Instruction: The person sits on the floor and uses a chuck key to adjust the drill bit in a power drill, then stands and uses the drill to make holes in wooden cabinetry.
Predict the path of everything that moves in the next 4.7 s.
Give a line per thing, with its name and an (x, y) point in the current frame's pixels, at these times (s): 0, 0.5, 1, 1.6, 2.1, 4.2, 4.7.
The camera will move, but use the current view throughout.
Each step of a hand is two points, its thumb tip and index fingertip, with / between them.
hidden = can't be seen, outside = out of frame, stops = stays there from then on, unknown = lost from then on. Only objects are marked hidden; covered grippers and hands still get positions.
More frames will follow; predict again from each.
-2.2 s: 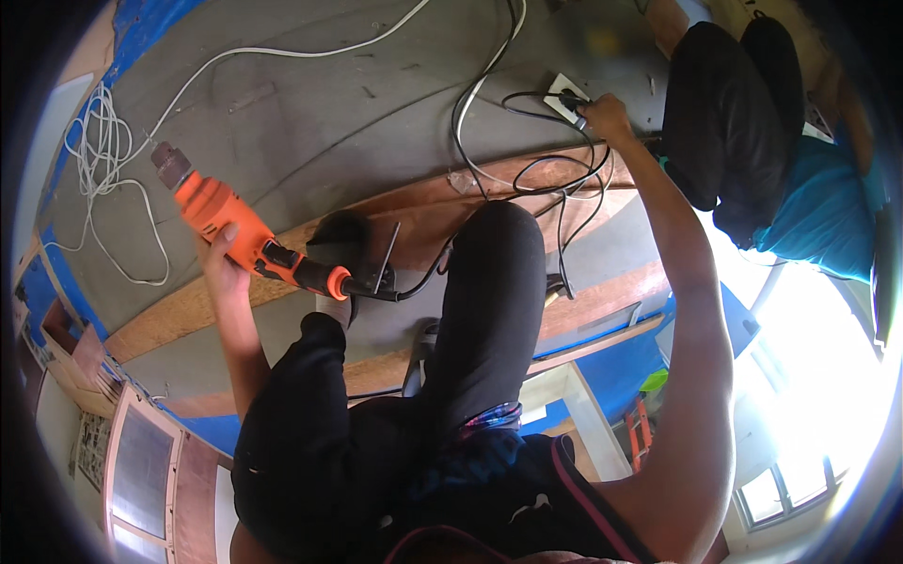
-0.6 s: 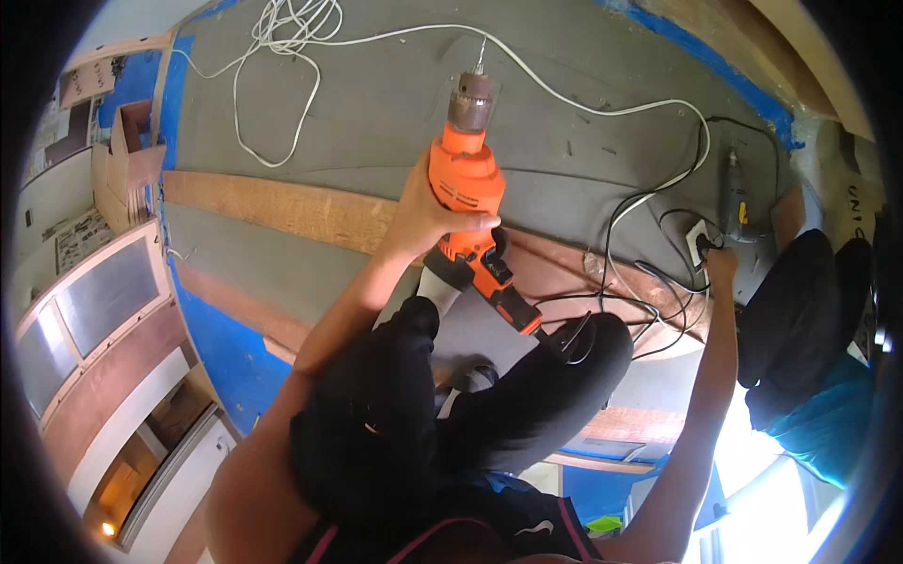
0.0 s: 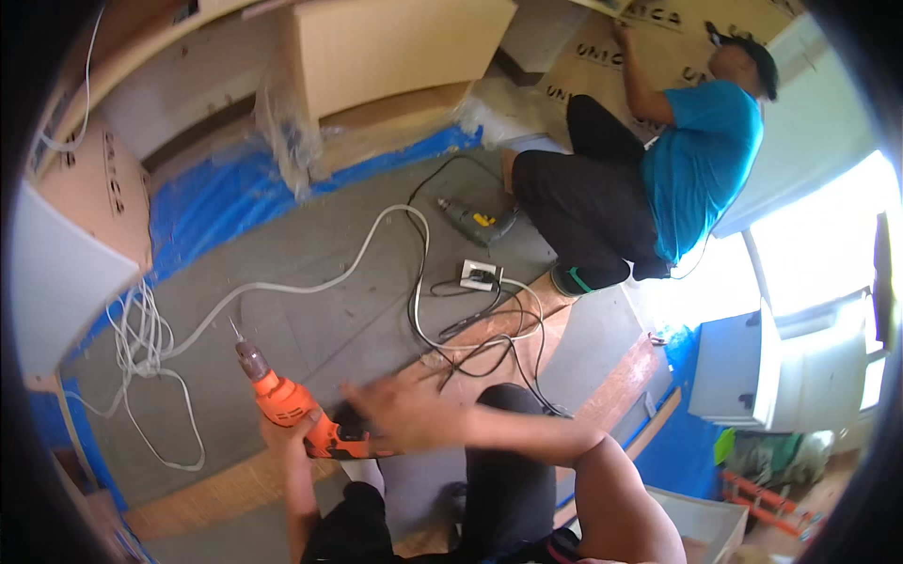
orange corded power drill: (292, 409) (307, 405) (393, 397) (381, 410) (397, 421) hidden hidden
left hand: (316, 411)/(287, 388) (270, 391)/(308, 349) (424, 365)/(412, 347) (403, 372)/(384, 353) (456, 413)/(392, 384) unknown
right hand: (396, 408)/(380, 382) (380, 431)/(357, 381) (403, 436)/(431, 366) (393, 437)/(410, 370) (398, 436)/(416, 377) outside unknown

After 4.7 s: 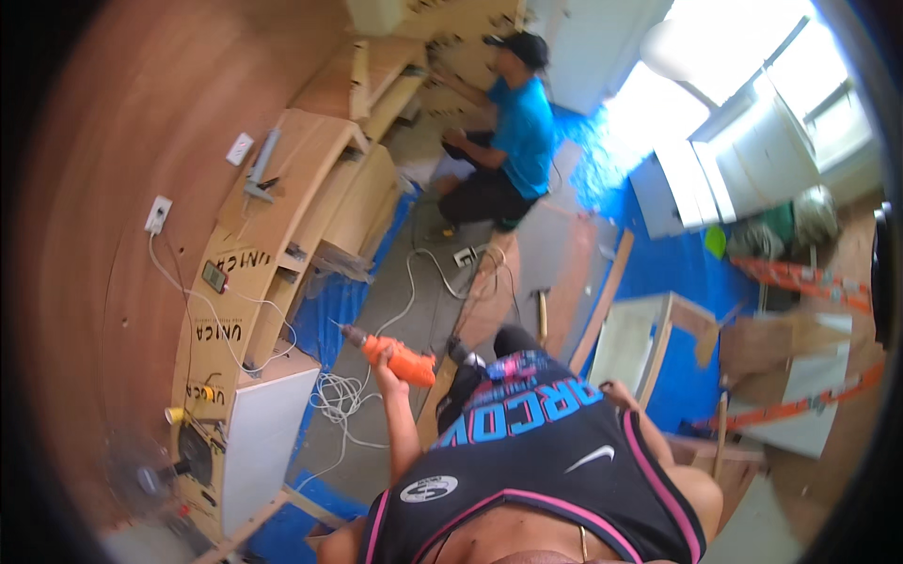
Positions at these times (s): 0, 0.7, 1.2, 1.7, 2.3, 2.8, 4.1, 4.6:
orange corded power drill: (397, 360) (432, 332) (541, 276) (587, 226) (590, 184) (590, 157) (593, 224) hidden
left hand: (390, 348)/(388, 340) (431, 320)/(422, 309) (533, 260)/(518, 256) (585, 210)/(566, 207) (589, 170)/(571, 168) (585, 144)/(573, 147) (587, 212)/(587, 218) (618, 209)/(617, 217)
right hand: (599, 390)/(598, 386) (615, 370)/(612, 368) (687, 297)/(682, 297) (689, 266)/(685, 266) (698, 218)/(693, 218) (699, 171)/(693, 176) (691, 133)/(689, 134) (739, 44)/(732, 41)

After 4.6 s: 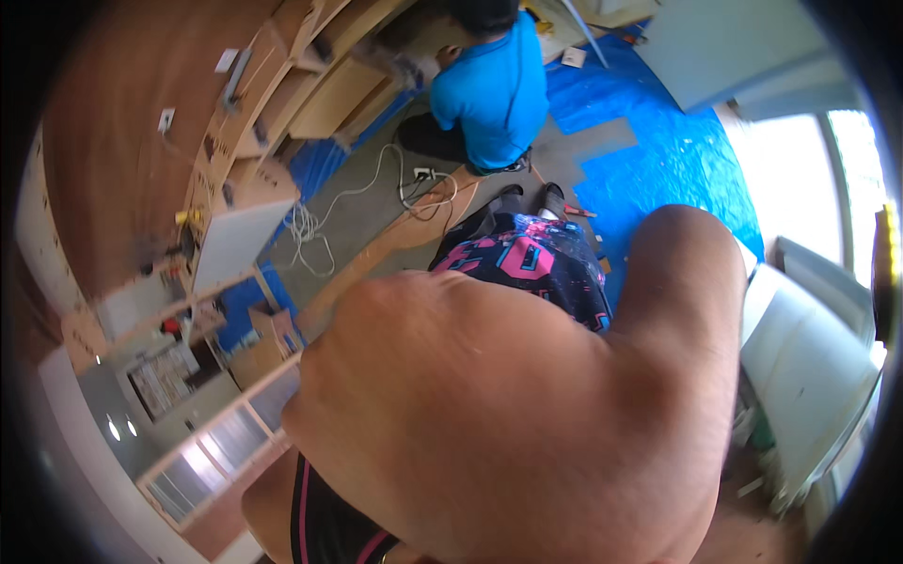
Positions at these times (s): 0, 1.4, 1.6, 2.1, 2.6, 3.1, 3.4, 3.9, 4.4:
orange corded power drill: hidden (343, 312) (317, 275) (322, 194) (373, 168) (341, 190) (328, 188) (322, 190) (329, 197)
left hand: (423, 262)/(426, 265) (335, 295)/(331, 291) (301, 256)/(301, 248) (317, 193)/(314, 176) (232, 184)/(230, 191) (207, 139)/(199, 153) (211, 139)/(204, 151) (209, 143)/(201, 150) (204, 145)/(194, 155)
right hand: (467, 371)/(447, 344) (386, 287)/(376, 249) (343, 302)/(332, 251) (331, 227)/(329, 186) (382, 186)/(378, 154) (336, 189)/(355, 175) (326, 187)/(344, 175) (318, 191)/(335, 179) (322, 200)/(340, 187)

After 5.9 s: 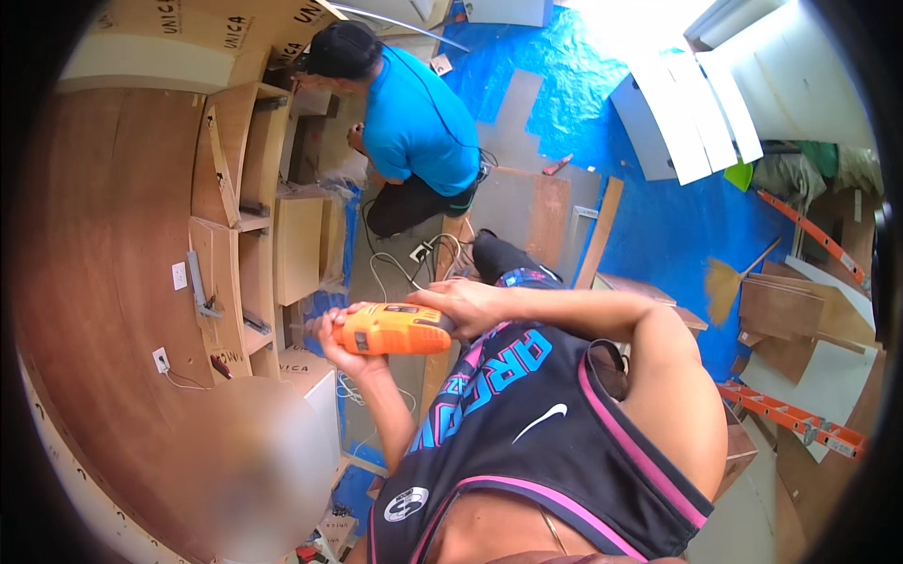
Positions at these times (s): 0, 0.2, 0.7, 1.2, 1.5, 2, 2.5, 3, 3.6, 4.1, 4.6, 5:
orange corded power drill: (391, 330) (416, 344) (456, 344) (483, 369) (499, 380) (509, 372) (513, 368) (520, 371) (525, 369) (530, 365) (516, 358) (518, 296)
left hand: (327, 321)/(337, 324) (350, 346)/(366, 346) (390, 357)/(406, 350) (425, 397)/(438, 384) (451, 413)/(463, 401) (463, 402)/(474, 394) (462, 404)/(477, 388) (469, 417)/(481, 394) (477, 410)/(490, 391) (480, 408)/(494, 389) (463, 398)/(480, 380) (441, 324)/(470, 316)
right hand: (443, 336)/(415, 303) (482, 335)/(438, 309) (521, 320)/(472, 301) (540, 327)/(490, 321) (550, 337)/(501, 337) (557, 334)/(504, 334) (566, 331)/(509, 327) (568, 335)/(509, 333) (571, 331)/(512, 330) (577, 330)/(518, 327) (567, 322)/(516, 317) (585, 264)/(528, 244)

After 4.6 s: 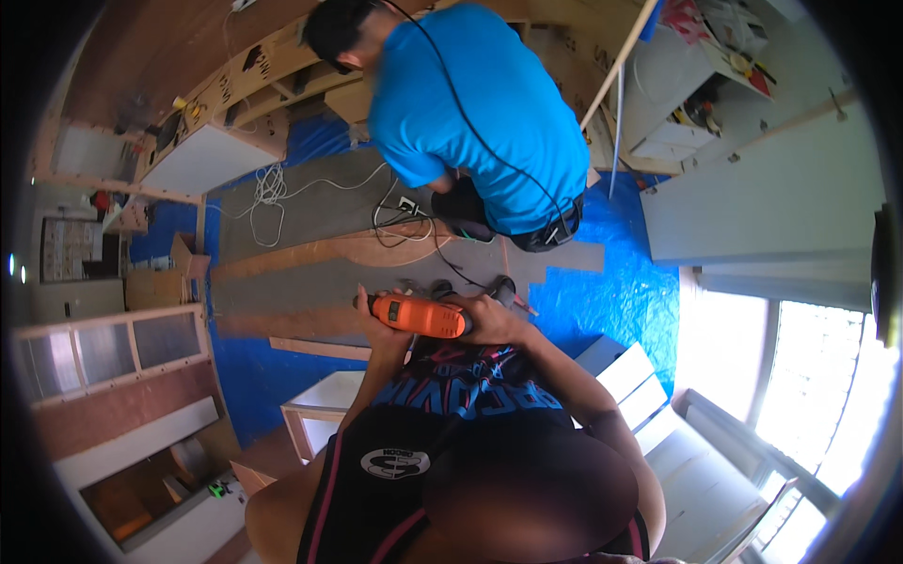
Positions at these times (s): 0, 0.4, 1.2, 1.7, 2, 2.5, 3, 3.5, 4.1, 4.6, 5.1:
orange corded power drill: (415, 314) (464, 299) (575, 255) (575, 170) (548, 53) (545, 53) (545, 43) stops
left hand: (361, 288)/(381, 295) (421, 251)/(435, 270) (585, 179)/(573, 189) (571, 88)/(574, 106) (543, 11)/(549, 21) (541, 92)/(535, 75) (549, 69)/(543, 57) (550, 67)/(543, 55) stops
right hand: (459, 338)/(447, 303) (502, 334)/(500, 293) (550, 296)/(590, 256) (571, 217)/(613, 184) (555, 77)/(573, 63) (542, 51)/(554, 49) (541, 49)/(550, 42) stops

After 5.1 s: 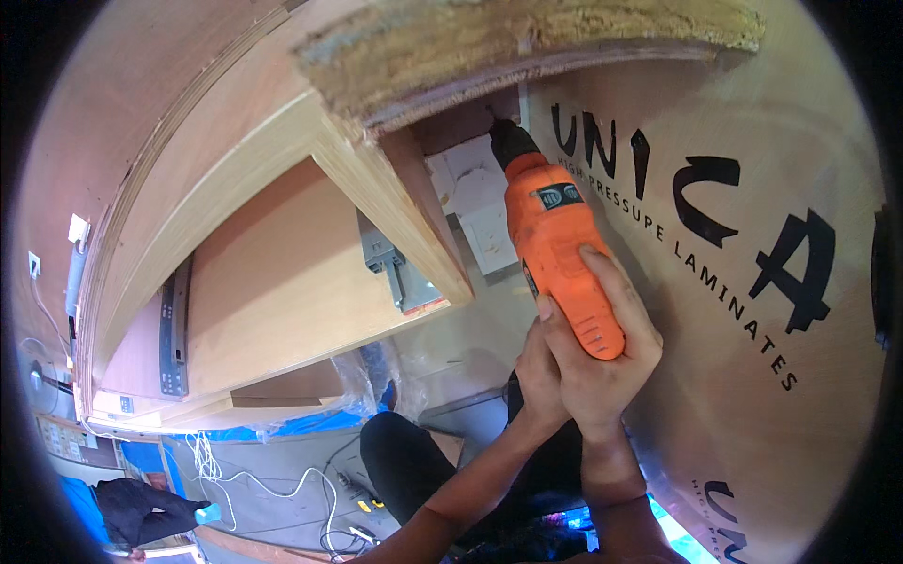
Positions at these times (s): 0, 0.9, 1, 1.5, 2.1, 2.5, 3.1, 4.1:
orange corded power drill: (556, 243) (563, 267) (562, 267) (576, 294) (554, 255) (557, 244) (545, 235) (556, 234)
left hand: (591, 338)/(568, 302) (585, 328)/(570, 295) (587, 322)/(573, 289) (588, 314)/(577, 283) (585, 319)/(568, 286) (590, 314)/(566, 276) (582, 318)/(547, 284) (591, 321)/(552, 289)
right hand: (553, 305)/(588, 249) (549, 288)/(581, 220) (548, 287)/(577, 220) (558, 281)/(577, 241) (551, 273)/(574, 204) (547, 274)/(569, 205) (539, 265)/(562, 203) (548, 268)/(572, 204)

